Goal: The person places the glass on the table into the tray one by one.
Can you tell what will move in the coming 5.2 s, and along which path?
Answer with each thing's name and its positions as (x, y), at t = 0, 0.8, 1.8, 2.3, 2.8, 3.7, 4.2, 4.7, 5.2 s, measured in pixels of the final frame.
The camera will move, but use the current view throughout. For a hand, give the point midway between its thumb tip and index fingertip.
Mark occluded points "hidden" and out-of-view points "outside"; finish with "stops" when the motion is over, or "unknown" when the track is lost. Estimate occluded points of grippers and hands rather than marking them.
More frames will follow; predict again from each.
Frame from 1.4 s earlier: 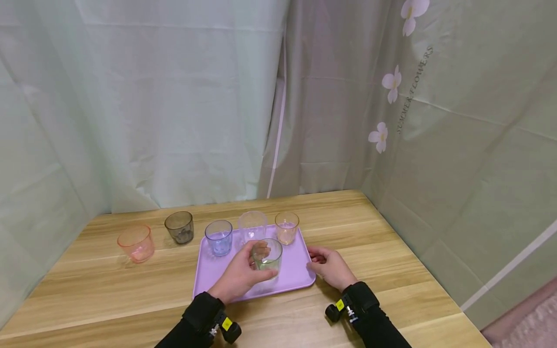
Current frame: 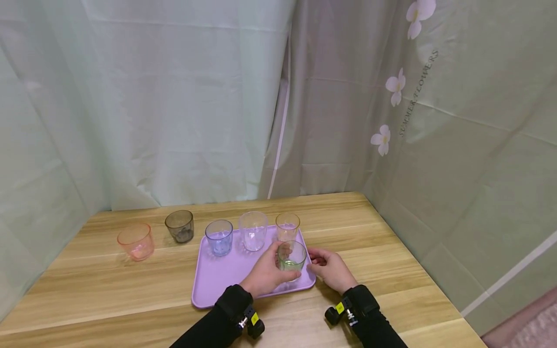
left hand: (286, 259) (289, 261) (279, 252) (268, 243) (256, 238) (232, 229) (216, 225) (200, 221) (184, 217)

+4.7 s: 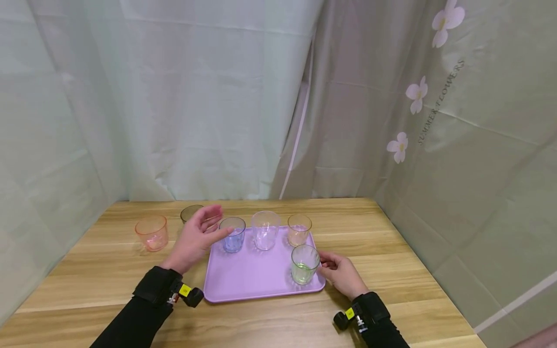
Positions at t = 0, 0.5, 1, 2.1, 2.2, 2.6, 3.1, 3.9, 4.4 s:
left hand: (216, 217) (200, 213) (182, 203) (144, 207) (141, 209) (137, 216) (138, 226) (144, 229) (142, 229)

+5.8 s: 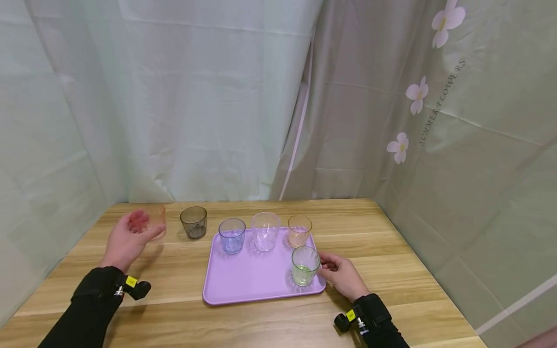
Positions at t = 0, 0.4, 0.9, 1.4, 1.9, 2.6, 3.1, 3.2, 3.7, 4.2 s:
pink glass: (150, 223) (156, 217) (163, 213) (172, 209) (185, 207) (197, 207) (204, 207) (206, 207) (215, 208) (224, 211)
left hand: (142, 218) (148, 211) (154, 208) (163, 205) (176, 203) (189, 204) (197, 203) (199, 204) (207, 206) (217, 210)

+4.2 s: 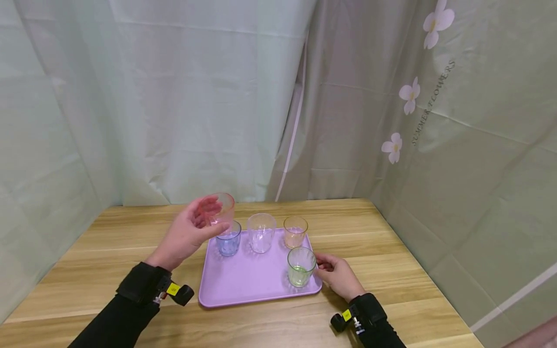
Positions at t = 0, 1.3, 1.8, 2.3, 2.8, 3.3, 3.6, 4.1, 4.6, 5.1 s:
pink glass: (218, 213) (241, 239) (248, 248) (255, 254) (261, 262) (263, 265) stops
left hand: (212, 212) (235, 241) (242, 250) (250, 257) (255, 264) (257, 268) (258, 268) (259, 267) (256, 261) (252, 257)

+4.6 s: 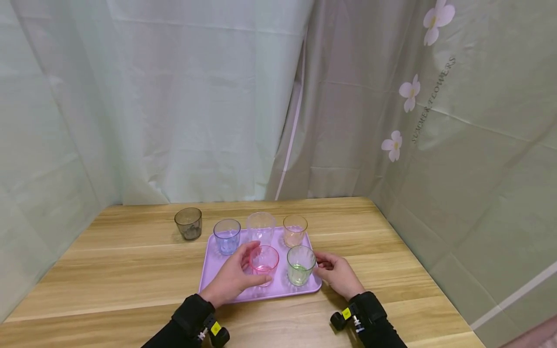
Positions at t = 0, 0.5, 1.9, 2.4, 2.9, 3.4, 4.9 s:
left hand: (255, 260) (251, 256) (233, 242) (225, 236) (215, 230) (202, 225) (174, 214)

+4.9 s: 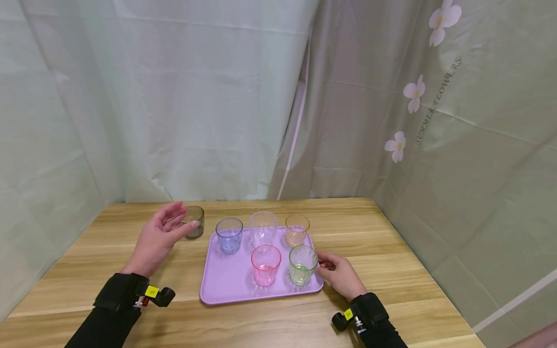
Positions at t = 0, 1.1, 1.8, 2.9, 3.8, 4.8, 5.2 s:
smoky gray glass: (193, 221) (193, 221) (193, 221) (192, 221) (192, 221) (181, 217) (181, 213)
left hand: (176, 213) (170, 197) (172, 199) (178, 213) (183, 220) (173, 217) (174, 214)

